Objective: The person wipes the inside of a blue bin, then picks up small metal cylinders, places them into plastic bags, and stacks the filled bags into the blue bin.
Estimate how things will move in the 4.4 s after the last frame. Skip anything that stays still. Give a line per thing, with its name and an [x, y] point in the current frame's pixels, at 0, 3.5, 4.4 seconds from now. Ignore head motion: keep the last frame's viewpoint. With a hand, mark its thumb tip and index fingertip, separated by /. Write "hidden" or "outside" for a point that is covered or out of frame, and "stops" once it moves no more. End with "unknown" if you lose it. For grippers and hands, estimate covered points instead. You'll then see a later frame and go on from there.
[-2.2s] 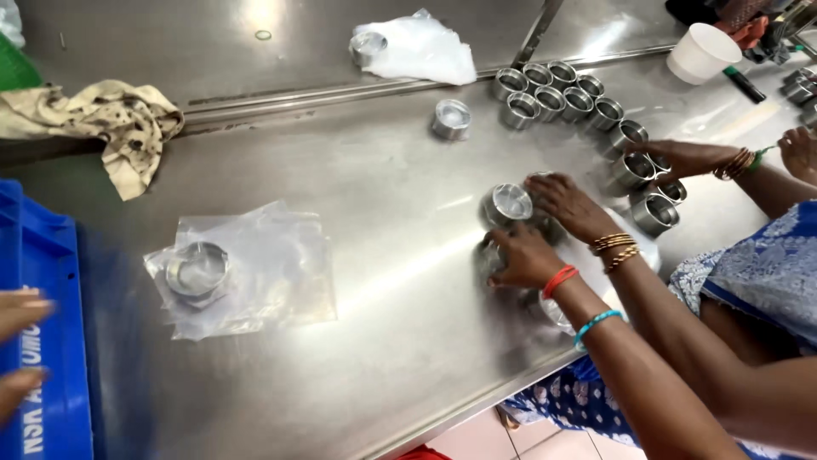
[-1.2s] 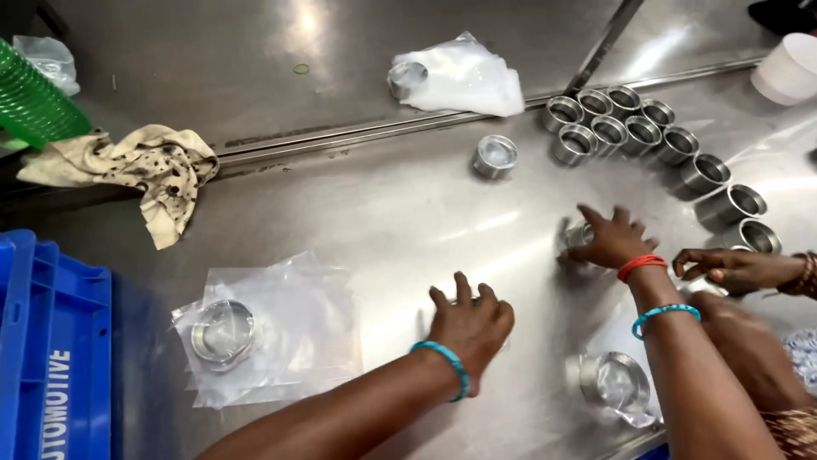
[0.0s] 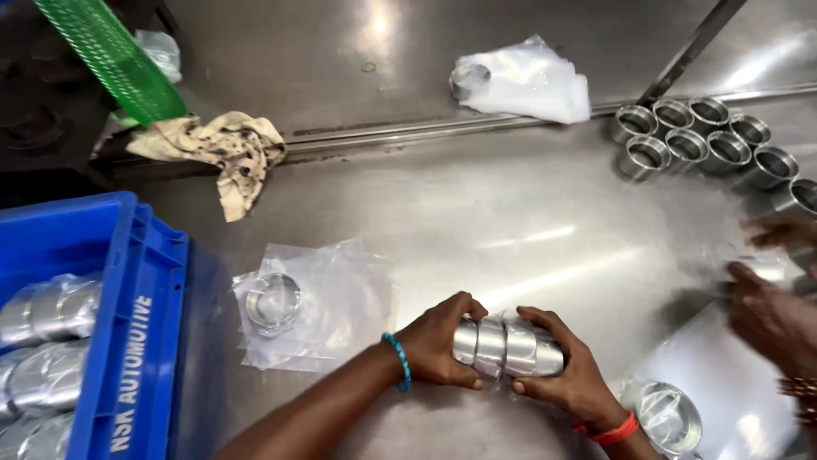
shiny metal ring: [645, 157] [645, 157] [605, 192]
shiny metal ring: [633, 124] [633, 124] [569, 149]
shiny metal ring: [671, 116] [671, 116] [607, 142]
shiny metal ring: [709, 114] [709, 114] [650, 135]
shiny metal ring: hidden [759, 124] [703, 145]
left hand: [478, 390]/[483, 314] [523, 214]/[543, 169] [612, 190]/[605, 146]
right hand: [511, 388]/[519, 318] [713, 126]/[749, 114] [610, 155]/[640, 139]

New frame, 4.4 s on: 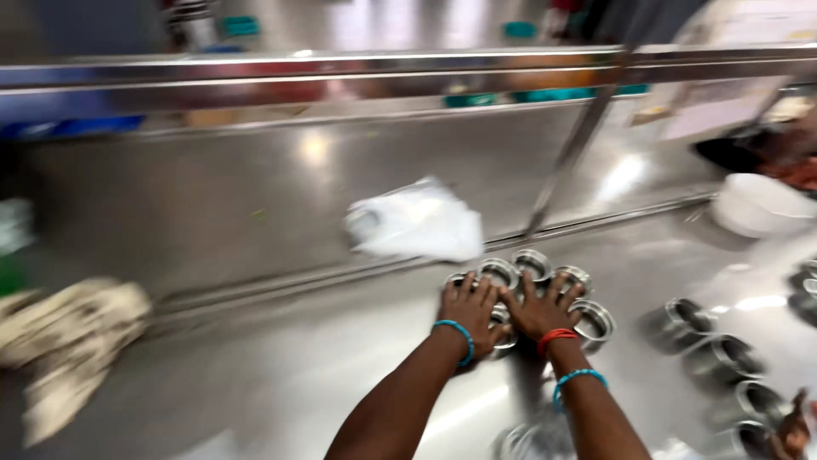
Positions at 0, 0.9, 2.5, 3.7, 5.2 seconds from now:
bunch of clear plastic bags: hidden hidden hidden [417, 209] [140, 449]
shiny metal ring: [500, 330] outside stops
shiny metal ring: [590, 322] [465, 451] stops
shiny metal ring: [462, 286] hidden [325, 405] stops
shiny metal ring: [497, 275] [352, 379] stops
shiny metal ring: [531, 266] [403, 379] stops
shiny metal ring: [571, 281] [434, 401] stops
left hand: [505, 330]/[491, 284] outside unknown
right hand: [498, 291]/[523, 271] outside/[226, 442] [435, 269]/[439, 235] [429, 228]/[420, 224] outside/[252, 456]

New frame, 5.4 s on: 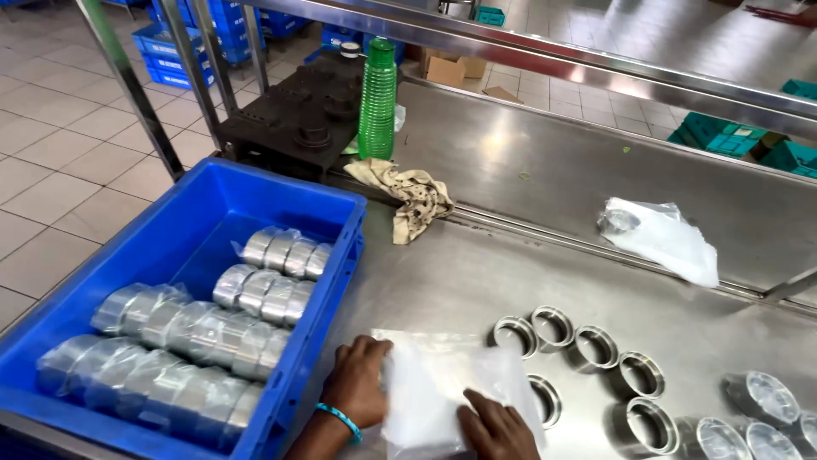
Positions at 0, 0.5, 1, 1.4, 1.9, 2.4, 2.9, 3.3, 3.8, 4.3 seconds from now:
metal ring in loose plastic: hidden [379, 372] [342, 354] [350, 358] [360, 364] [370, 370] stops
bunch of clear plastic bags: [447, 390] [440, 397] [414, 394] [488, 397] [477, 456] outside outside outside [494, 388] outside
left hand: [386, 391]/[384, 349] [383, 393]/[389, 343] [370, 370]/[352, 333] [402, 353]/[400, 315] [463, 440]/[469, 422] [463, 442]/[451, 450] outside/[441, 459] [455, 445]/[431, 446] [445, 434]/[454, 403] outside
right hand: [481, 419]/[468, 404] [427, 447]/[429, 417] [473, 428]/[461, 403] [547, 426]/[534, 403] outside/[507, 456] outside outside outside [516, 441]/[504, 415] outside/[506, 458]

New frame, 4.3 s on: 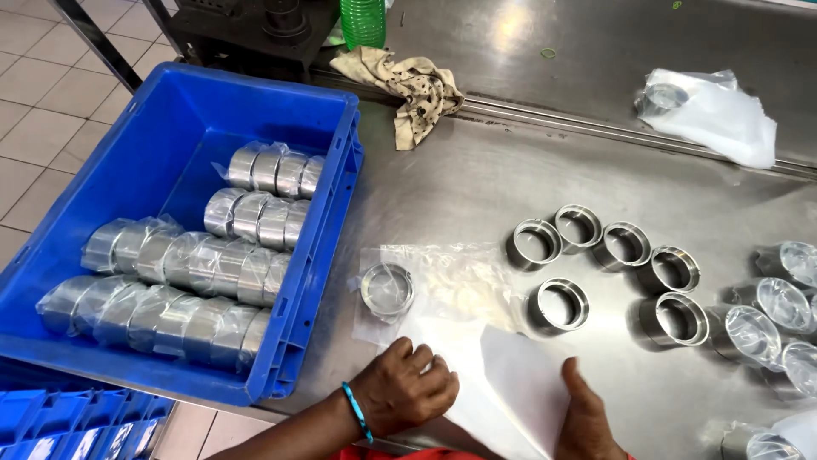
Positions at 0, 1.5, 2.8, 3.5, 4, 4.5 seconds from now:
bunch of clear plastic bags: [498, 383] [460, 319] stops
shiny metal ring: [559, 305] [573, 343] [507, 303] [554, 313] [496, 243] [447, 183]
shiny metal ring: [678, 319] [678, 319] [678, 319] [678, 319] [677, 330] [622, 363]
left hand: [441, 392]/[447, 375] [489, 333]/[472, 324] [491, 293]/[487, 291] [518, 321]/[529, 298] [470, 247]/[482, 230] [509, 350]/[481, 321]
right hand: [567, 358]/[527, 356] [553, 367]/[568, 316] [498, 323]/[506, 281] [552, 358]/[544, 347] [633, 325]/[647, 305] [595, 373]/[633, 331]

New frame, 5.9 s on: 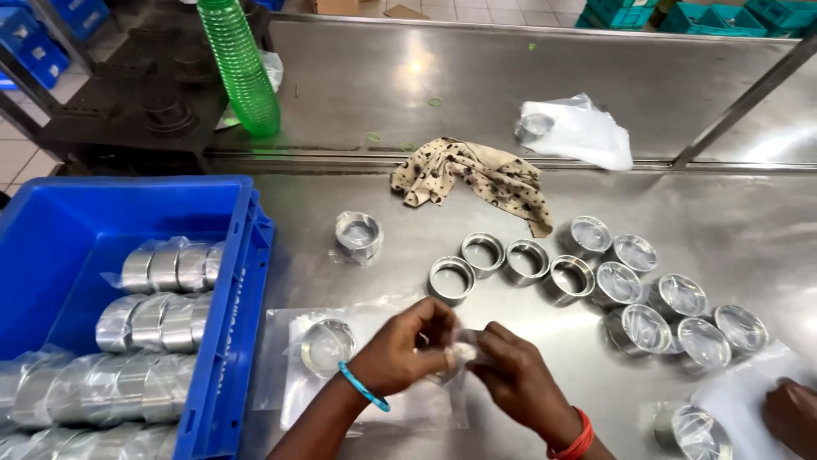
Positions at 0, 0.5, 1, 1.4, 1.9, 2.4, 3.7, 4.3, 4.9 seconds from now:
metal ring in loose plastic: [328, 348] [328, 348] [328, 348] [328, 348] [328, 348] [328, 348] [326, 329] stops
bunch of clear plastic bags: [364, 377] [364, 377] [364, 377] [364, 377] [364, 377] [364, 377] [375, 367] [400, 345] [400, 345]
shiny metal ring: [460, 349] [493, 336] [389, 237] [397, 239] stops
shiny metal ring: [451, 280] [451, 280] [447, 279] [499, 334] [578, 323] [547, 338] [520, 334] [520, 334] [560, 354]
left hand: [454, 358]/[452, 332] [485, 360]/[477, 333] [399, 258]/[404, 242] [452, 363]/[431, 343] [438, 378]/[423, 364] [344, 362]/[312, 288] [346, 378]/[351, 313] [354, 351]/[361, 298] [464, 350]/[454, 346]
right hand: [470, 370]/[460, 330] [502, 377]/[488, 355] [458, 301]/[448, 264] [486, 361]/[480, 315] [581, 314]/[580, 291] [541, 346]/[538, 308] [420, 331]/[407, 306] [496, 329]/[493, 264] [561, 355]/[566, 342]

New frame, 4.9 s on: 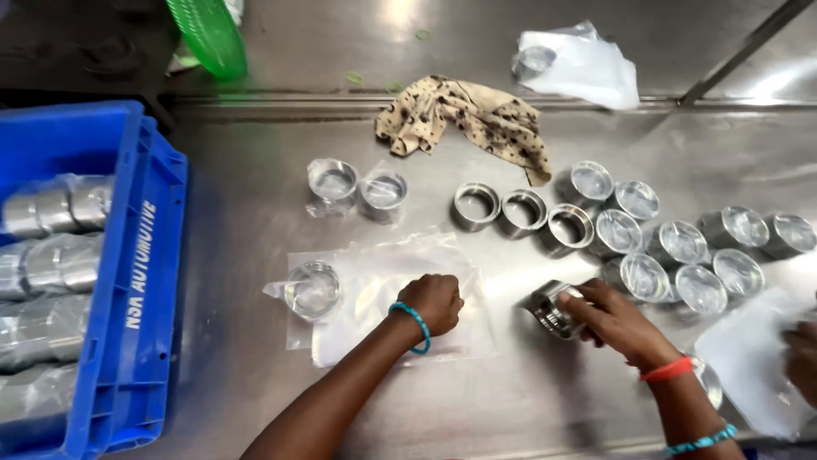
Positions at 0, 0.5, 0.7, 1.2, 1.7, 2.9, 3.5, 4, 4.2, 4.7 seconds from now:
shiny metal ring: [558, 309] [566, 294] [556, 282] [507, 289] [574, 280] [480, 290] [418, 294] [434, 267] [417, 243] [266, 187]
shiny metal ring: [476, 204] [476, 204] [476, 204] [476, 204] [476, 204] [476, 204] [476, 204] [476, 204] [476, 204] [478, 221]
left hand: [456, 304]/[446, 300] [466, 318]/[446, 300] [450, 298]/[439, 298] [431, 300]/[434, 302] [477, 350]/[454, 321] [425, 290]/[427, 290] [440, 259]/[434, 251] [432, 287]/[431, 258] [437, 265]/[419, 244] [296, 218]/[291, 188]
right hand: [556, 306]/[560, 293] [558, 299]/[568, 272] [545, 298]/[556, 272] [499, 310]/[501, 281] [555, 305]/[567, 279] [481, 308]/[485, 278] [446, 289]/[443, 237] [454, 290]/[438, 276] [440, 286]/[431, 249] [466, 253]/[454, 213]

